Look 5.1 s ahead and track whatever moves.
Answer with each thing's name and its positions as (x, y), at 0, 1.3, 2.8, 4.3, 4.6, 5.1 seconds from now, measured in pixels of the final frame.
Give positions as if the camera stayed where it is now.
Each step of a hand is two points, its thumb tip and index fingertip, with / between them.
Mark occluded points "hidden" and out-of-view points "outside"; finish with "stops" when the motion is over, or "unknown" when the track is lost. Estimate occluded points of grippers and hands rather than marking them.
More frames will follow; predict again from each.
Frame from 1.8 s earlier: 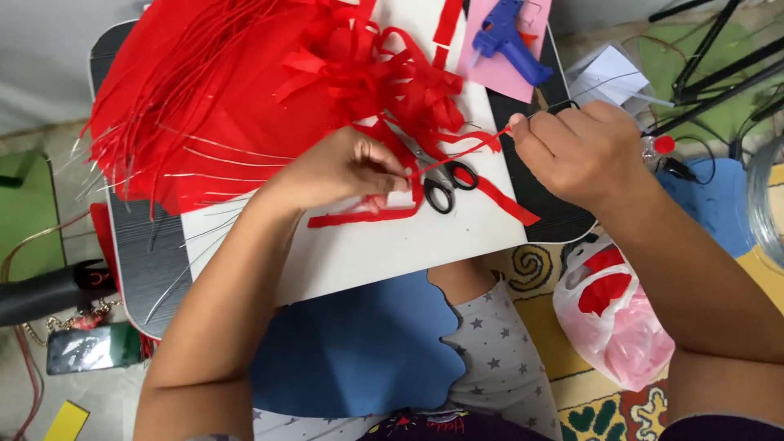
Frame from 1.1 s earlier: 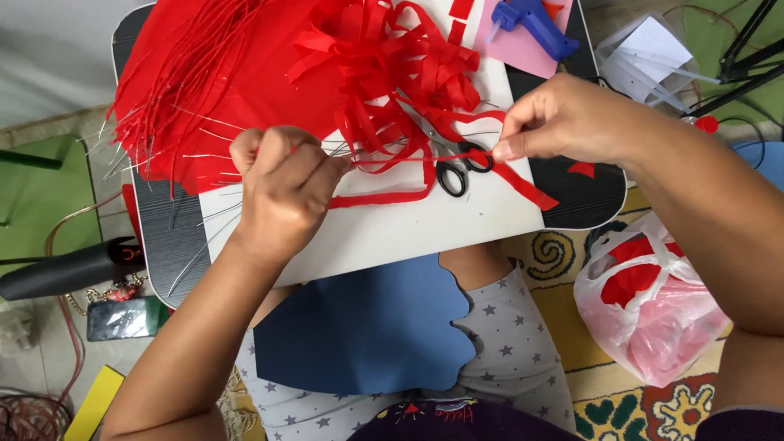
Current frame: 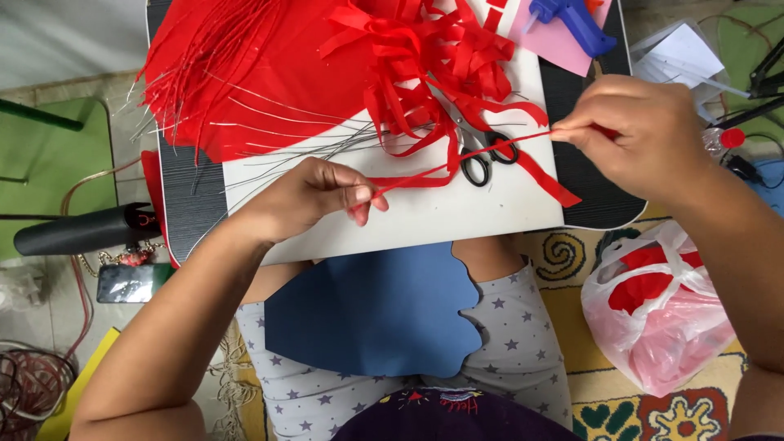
wire wrapped in red ribbon: (472, 154) (414, 142) (384, 127) (405, 106) (416, 93) (412, 106)
left hand: (369, 194)/(381, 208) (287, 131)/(289, 139) (403, 83)/(414, 8) (420, 82)/(417, 0) (422, 85)/(430, 46) (421, 95)/(423, 90)
right hand: (559, 128)/(566, 128) (523, 145)/(525, 144) (426, 68)/(403, 44) (452, 58)/(462, 48) (436, 64)/(457, 56) (436, 55)/(439, 24)

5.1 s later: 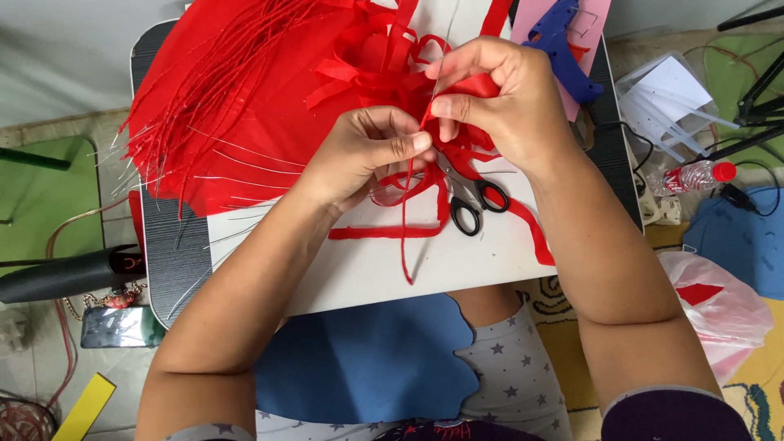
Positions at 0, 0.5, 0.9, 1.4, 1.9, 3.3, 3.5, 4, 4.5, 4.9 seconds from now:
wire wrapped in red ribbon: (413, 153) (400, 147) (415, 136) (413, 156) (419, 125) (403, 150) (398, 161) (400, 150) (389, 128) (379, 124)
blue hot glue gun: (557, 43) (557, 43) (557, 43) (557, 43) (557, 43) (557, 43) (557, 43) (557, 43) (556, 34) (561, 25)
left hand: (422, 143)/(423, 137) (416, 124)/(431, 130) (422, 147)/(424, 144) (417, 149)/(432, 150) (403, 127)/(430, 144) (420, 135)/(418, 133) (415, 140)/(420, 129) (413, 130)/(422, 125) (397, 110)/(407, 104) (382, 98)/(395, 91)
right hand: (435, 107)/(437, 80) (442, 106)/(433, 106) (451, 108)/(451, 106) (449, 104)/(449, 97) (484, 72)/(482, 62) (432, 121)/(426, 114) (435, 121)/(430, 115) (461, 85)/(462, 76) (573, 80)/(600, 68) (591, 74)/(621, 9)

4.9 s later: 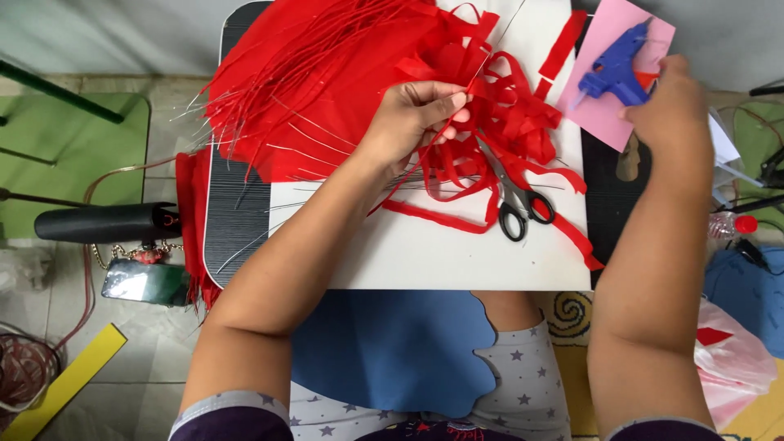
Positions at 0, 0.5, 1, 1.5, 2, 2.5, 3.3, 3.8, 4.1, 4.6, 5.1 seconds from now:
wire wrapped in red ribbon: (448, 123) (435, 122) (437, 119) (439, 121) (438, 121) (439, 122) (437, 124) (430, 127) (440, 125) (503, 147) (490, 96)
blue hot glue gun: (616, 67) (678, 34) (588, 74) (573, 86) (566, 89) (573, 82) (581, 78) (586, 82) (609, 75) (618, 108) (618, 108)
left hand: (459, 99)/(469, 96) (448, 91)/(459, 85) (448, 93)/(456, 89) (448, 93)/(459, 90) (449, 92)/(459, 91) (451, 93)/(459, 91) (452, 97)/(460, 92) (443, 91)/(454, 90) (453, 101)/(463, 99) (494, 140)/(504, 133) (487, 125)/(494, 116)
right hand: (629, 118)/(665, 65) (662, 58)/(679, 4) (573, 111)/(556, 102) (546, 117)/(554, 114) (541, 120)/(543, 121) (545, 110)/(555, 117) (550, 101)/(560, 116) (557, 82)/(601, 66) (606, 105)/(637, 77) (571, 105)/(584, 81) (540, 111)/(547, 101)

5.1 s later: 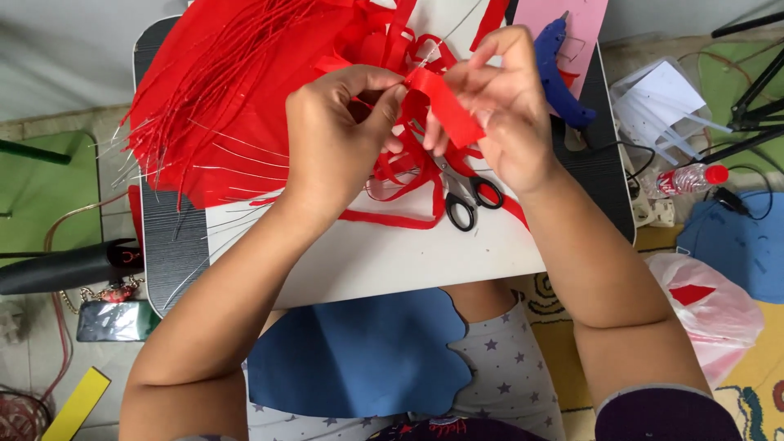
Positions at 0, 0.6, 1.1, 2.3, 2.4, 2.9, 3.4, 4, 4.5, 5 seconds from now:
wire wrapped in red ribbon: (402, 86) (399, 94) (407, 120) (414, 125) (413, 126) (418, 129) (411, 124) (365, 80) (371, 69) (376, 73)
left hand: (405, 117)/(411, 106) (384, 107)/(391, 96) (394, 120)/(397, 115) (402, 130)/(400, 128) (405, 127)/(400, 127) (395, 126)/(401, 123) (404, 125)/(401, 120) (413, 119)/(394, 111) (390, 82)/(393, 78) (381, 79)/(397, 66)
right hand: (460, 92)/(460, 82) (428, 99)/(435, 101) (435, 95)/(447, 91) (429, 120)/(451, 120) (426, 121)/(447, 122) (429, 121)/(449, 119) (428, 119)/(450, 121) (440, 95)/(466, 97) (434, 102)/(456, 106) (419, 116)/(421, 116)

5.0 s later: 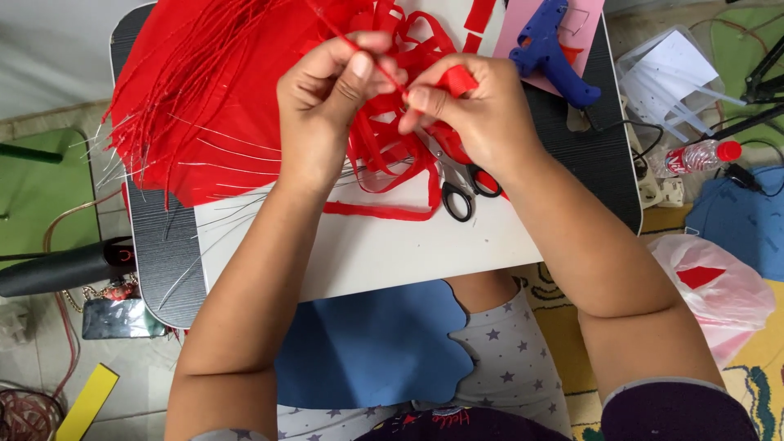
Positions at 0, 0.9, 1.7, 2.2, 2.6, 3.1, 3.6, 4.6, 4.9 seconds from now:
wire wrapped in red ribbon: (361, 51) (372, 62) (356, 59) (366, 57) (354, 65) (362, 56) (350, 58) (284, 41) (286, 49)
left hand: (366, 59)/(384, 43) (387, 81)/(403, 81) (365, 67)/(377, 54) (368, 66)/(371, 28) (375, 70)/(375, 80) (364, 68)/(367, 47) (358, 62)/(365, 66) (389, 72)/(392, 83) (389, 73)/(389, 81)
right hand: (411, 98)/(414, 98) (413, 102)/(413, 105) (406, 103)/(403, 109) (401, 108)/(398, 108) (406, 102)/(398, 94) (406, 104)/(408, 108) (406, 103)/(409, 101) (399, 78)/(405, 84) (398, 85)/(404, 83)

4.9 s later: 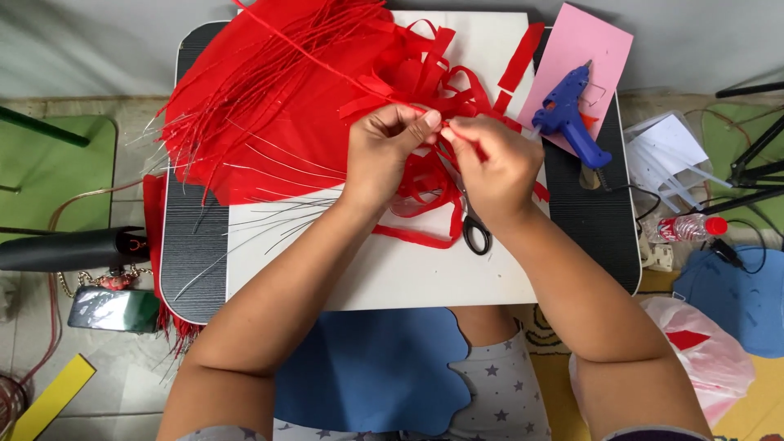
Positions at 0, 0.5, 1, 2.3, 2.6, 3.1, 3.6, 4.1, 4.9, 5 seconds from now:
wire wrapped in red ribbon: (355, 82) (409, 67) (343, 79) (336, 96) (341, 102) (335, 91) (362, 119) (351, 122) (341, 117) (336, 117)
blue hot glue gun: (566, 113) (566, 113) (566, 113) (566, 113) (566, 113) (566, 113) (566, 113) (566, 113) (564, 98) (600, 73)
left hand: (440, 114)/(436, 121) (431, 121)/(438, 106) (442, 124)/(448, 122) (431, 114)/(436, 108) (438, 122)/(443, 118) (453, 138)/(454, 135) (443, 133)/(451, 125) (447, 130)/(455, 122) (418, 95)/(429, 83) (414, 95)/(425, 81)
right hand: (446, 125)/(453, 125) (454, 132)/(450, 135) (453, 132)/(454, 129) (450, 123)/(468, 97) (457, 113)/(462, 120) (455, 140)/(462, 134) (465, 126)/(465, 136) (461, 121)/(466, 129) (554, 128)/(594, 104) (597, 114)/(627, 88)

